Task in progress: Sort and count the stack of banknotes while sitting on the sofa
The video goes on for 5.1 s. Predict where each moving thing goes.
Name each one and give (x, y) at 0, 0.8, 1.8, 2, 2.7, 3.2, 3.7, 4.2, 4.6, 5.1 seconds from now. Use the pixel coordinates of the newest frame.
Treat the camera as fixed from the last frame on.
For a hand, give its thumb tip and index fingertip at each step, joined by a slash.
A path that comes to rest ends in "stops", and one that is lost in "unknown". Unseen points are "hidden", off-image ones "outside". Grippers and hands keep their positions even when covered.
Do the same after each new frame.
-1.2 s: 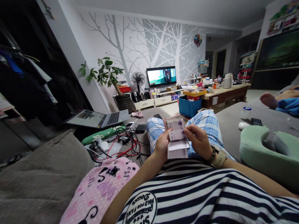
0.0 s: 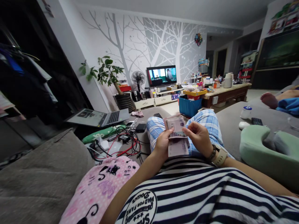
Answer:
right hand: (183, 129)/(189, 134) (184, 127)/(189, 133) (184, 127)/(189, 132) (184, 127)/(190, 131) (186, 126)/(186, 128) (186, 129)/(184, 132) (186, 127)/(188, 135) (185, 127)/(188, 133) (185, 129)/(184, 131) (185, 129)/(183, 132)

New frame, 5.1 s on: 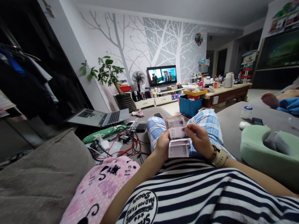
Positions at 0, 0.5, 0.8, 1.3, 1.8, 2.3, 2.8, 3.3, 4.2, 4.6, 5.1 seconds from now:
right hand: (185, 129)/(184, 132) (185, 130)/(184, 133) (187, 129)/(186, 139) (184, 127)/(190, 133) (186, 128)/(187, 135) (185, 129)/(185, 131) (186, 129)/(185, 133) (185, 132)/(185, 140) (185, 127)/(188, 134) (186, 128)/(188, 134) (185, 129)/(185, 133)

